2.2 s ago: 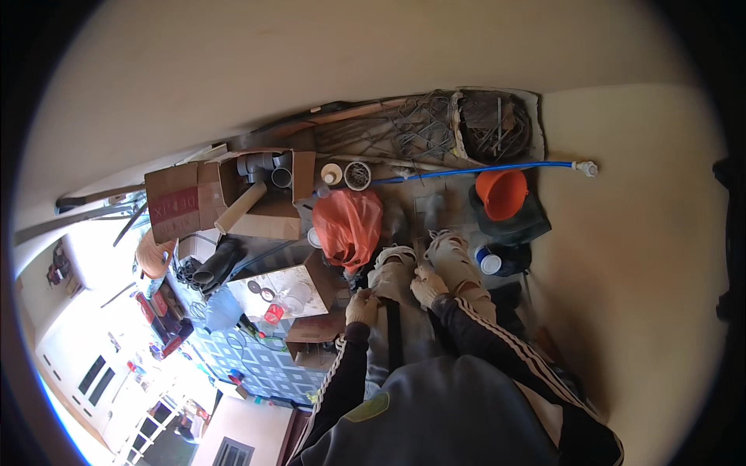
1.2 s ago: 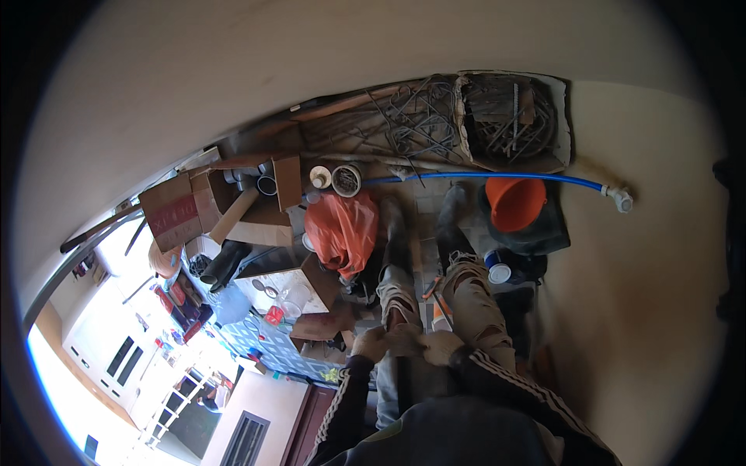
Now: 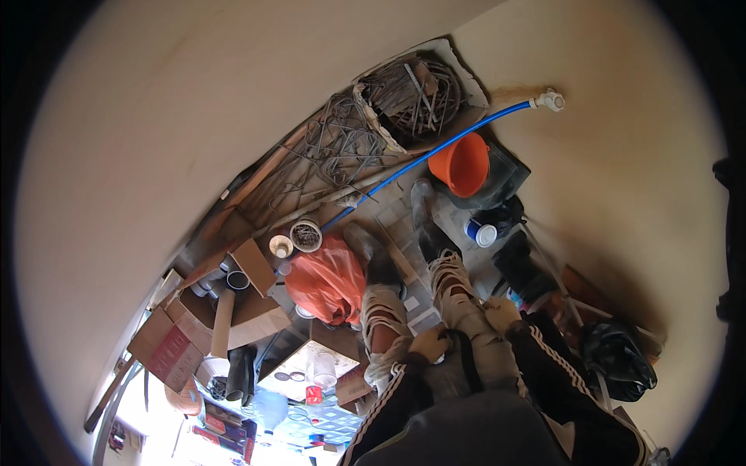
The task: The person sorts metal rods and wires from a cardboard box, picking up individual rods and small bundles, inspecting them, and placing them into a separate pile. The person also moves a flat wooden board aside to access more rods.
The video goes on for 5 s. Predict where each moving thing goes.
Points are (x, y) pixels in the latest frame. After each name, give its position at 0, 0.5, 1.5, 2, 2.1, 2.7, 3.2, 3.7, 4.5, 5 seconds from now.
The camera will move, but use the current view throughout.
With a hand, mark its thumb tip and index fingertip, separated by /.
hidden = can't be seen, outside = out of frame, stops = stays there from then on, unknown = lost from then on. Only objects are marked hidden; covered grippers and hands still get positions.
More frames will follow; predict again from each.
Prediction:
thin bent rusty wire: hidden hidden hidden hidden hidden hidden (504, 109) (490, 135) (485, 140) (480, 144)
left hand: (449, 340)/(448, 328) (471, 342)/(466, 335) (339, 184)/(340, 175) (336, 180)/(340, 174) (333, 185)/(336, 179) (319, 203)/(320, 196) (319, 192)/(322, 183) (333, 189)/(336, 182) (372, 189)/(374, 183) (368, 191)/(369, 185)
right hand: (488, 310)/(485, 307) (517, 309)/(512, 305) (468, 106)/(465, 97) (484, 114)/(482, 108) (485, 113)/(483, 108) (511, 96)/(507, 88) (542, 119)/(541, 114) (512, 136)/(513, 130) (400, 79)/(392, 73) (397, 99)/(389, 90)

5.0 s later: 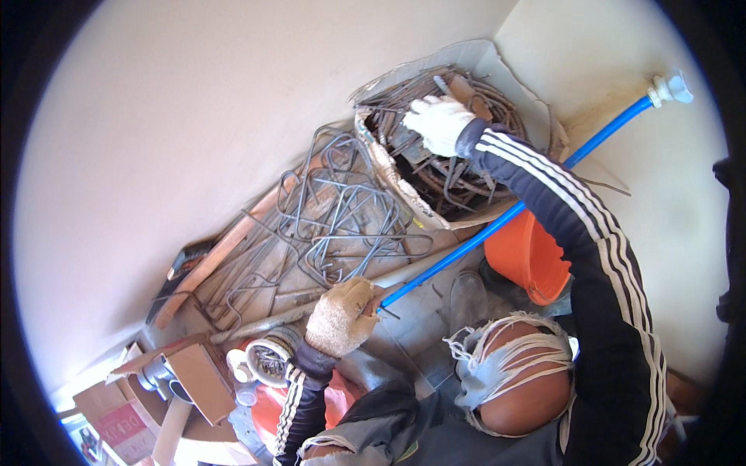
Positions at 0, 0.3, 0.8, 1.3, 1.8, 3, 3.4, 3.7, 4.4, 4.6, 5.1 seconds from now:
bundle of short rusty rods: hidden hidden hidden (490, 35) (367, 210) (363, 224) (359, 254) (348, 260) (376, 294) stops
left hand: (372, 305)/(376, 293) (370, 308)/(372, 297) (372, 307)/(374, 297) (352, 270)/(350, 251) (358, 225)/(387, 202) (333, 204)/(362, 191) (338, 240)/(357, 215) (335, 256)/(353, 239) (375, 297)/(383, 287) stops
right hand: (427, 138)/(413, 123) (418, 142)/(412, 133) (477, 78)/(482, 76) (522, 2)/(517, 9) (461, 50)/(463, 52) (407, 74)/(390, 74) (461, 56)/(459, 59) (454, 67)/(458, 64) (463, 73)/(462, 70) (453, 72)/(454, 72) (429, 86)/(422, 75)

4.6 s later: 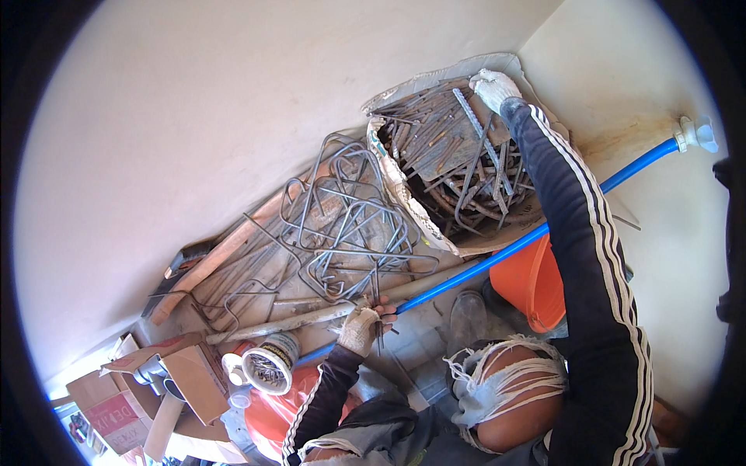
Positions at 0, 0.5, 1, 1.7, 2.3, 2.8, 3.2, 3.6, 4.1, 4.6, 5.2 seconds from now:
bundle of short rusty rods: (378, 308) (378, 308) (378, 312) (377, 315) (376, 313) (369, 280) (364, 322) stops
left hand: (375, 309)/(384, 300) (372, 308)/(383, 299) (374, 309)/(383, 298) (375, 313)/(382, 303) (377, 314)/(381, 303) (344, 273)/(371, 265) (365, 308)/(369, 307) stops
right hand: (472, 83)/(473, 83) (448, 98)/(441, 86) (411, 114)/(403, 98) (449, 141)/(436, 132) (436, 190)/(428, 178) (389, 252)/(380, 234) (506, 165)/(487, 156) (524, 175)/(520, 172) (531, 137)/(526, 136) (520, 119)/(516, 114) (511, 126)/(511, 132)

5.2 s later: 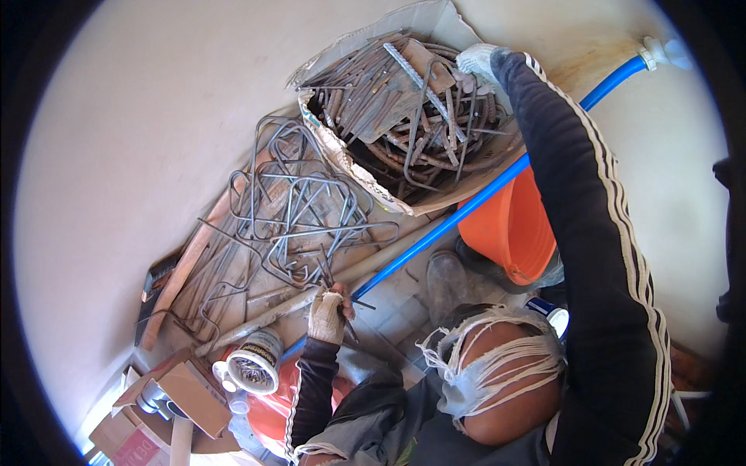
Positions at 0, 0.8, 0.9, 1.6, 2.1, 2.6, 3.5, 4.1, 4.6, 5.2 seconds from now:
bundle of short rusty rods: (338, 299) (336, 302) (336, 302) (331, 282) (337, 295) (326, 299) (329, 291) (333, 298) stops
curved thin steel rod: hidden hidden hidden hidden hidden (498, 44) (491, 58) (489, 88) hidden hidden
left hand: (335, 290)/(340, 291) (335, 293)/(339, 292) (334, 293)/(341, 292) (310, 269)/(335, 269) (328, 291)/(337, 293) (317, 299)/(328, 298) (323, 288)/(333, 287) (332, 293)/(337, 290) (332, 294)/(339, 291) (333, 291)/(343, 294)
right hand: (457, 72)/(459, 79) (461, 52)/(457, 60) (458, 33)/(459, 38) (401, 72)/(388, 68) (480, 79)/(469, 67) (529, 20)/(530, 18) (523, 45)/(525, 41) (507, 69)/(503, 63) (508, 108)/(513, 101) (527, 123)/(529, 120)

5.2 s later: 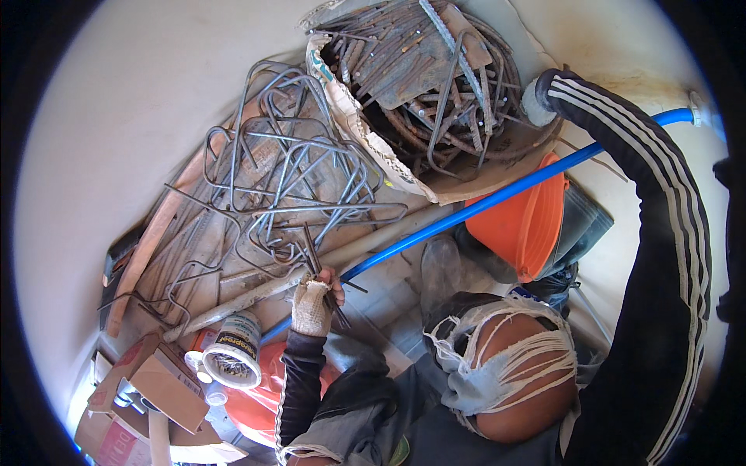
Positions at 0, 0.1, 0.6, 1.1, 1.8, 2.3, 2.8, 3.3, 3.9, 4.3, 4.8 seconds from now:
bundle of short rusty rods: (323, 277) (321, 277) (321, 281) (325, 267) (304, 273) (315, 282) (309, 279) (311, 277) (317, 272) (313, 281) (312, 278)
curved rusty rebar piece: (545, 137) (545, 137) (545, 137) (545, 137) (545, 137) (545, 137) (504, 61) (500, 68) stops
left hand: (321, 273)/(330, 275) (322, 274)/(331, 275) (319, 276)/(329, 276) (314, 267)/(337, 245) (287, 260)/(301, 266) (310, 277)/(318, 281) (300, 272)/(310, 281) (301, 268)/(311, 274) (309, 267)/(315, 268) (311, 280)/(312, 280) (313, 280)/(316, 273)
right hand: (542, 117)/(543, 113) (544, 120)/(545, 116) (553, 77)/(553, 73) (599, 103)/(589, 85) (590, 164)/(578, 147) (508, 160)/(511, 143) (521, 104)/(508, 88) (476, 174)/(491, 169) (464, 179)/(477, 177) (460, 178)/(473, 176) (466, 181)/(477, 176)

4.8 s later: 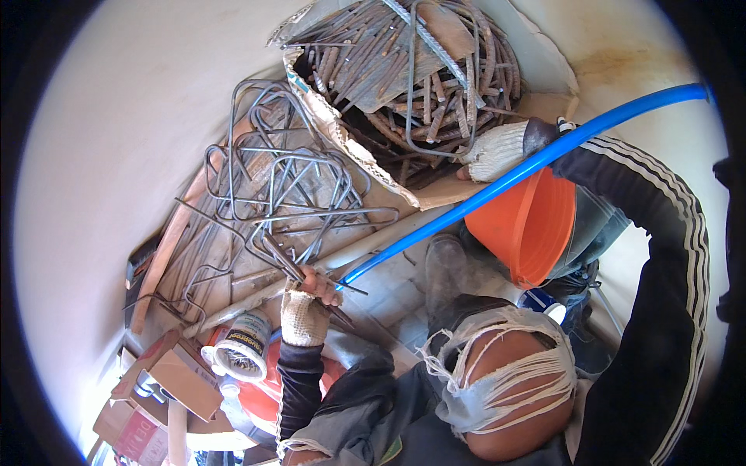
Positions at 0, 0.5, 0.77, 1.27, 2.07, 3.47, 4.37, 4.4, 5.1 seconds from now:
thin dark steel rod: hidden hidden hidden (485, 105) (619, 217) hidden hidden hidden hidden
left hand: (306, 283)/(312, 276) (309, 286)/(311, 283) (307, 287)/(313, 281) (307, 280)/(315, 270) (294, 278)/(314, 260) (300, 267)/(307, 256) stops
right hand: (464, 179)/(478, 172) (469, 169)/(474, 172) (481, 167)/(478, 161) (492, 108)/(482, 106) (614, 202)/(611, 200) (364, 90)/(342, 63) (369, 98)/(359, 87) (371, 94)/(362, 83) (411, 69)/(422, 74)

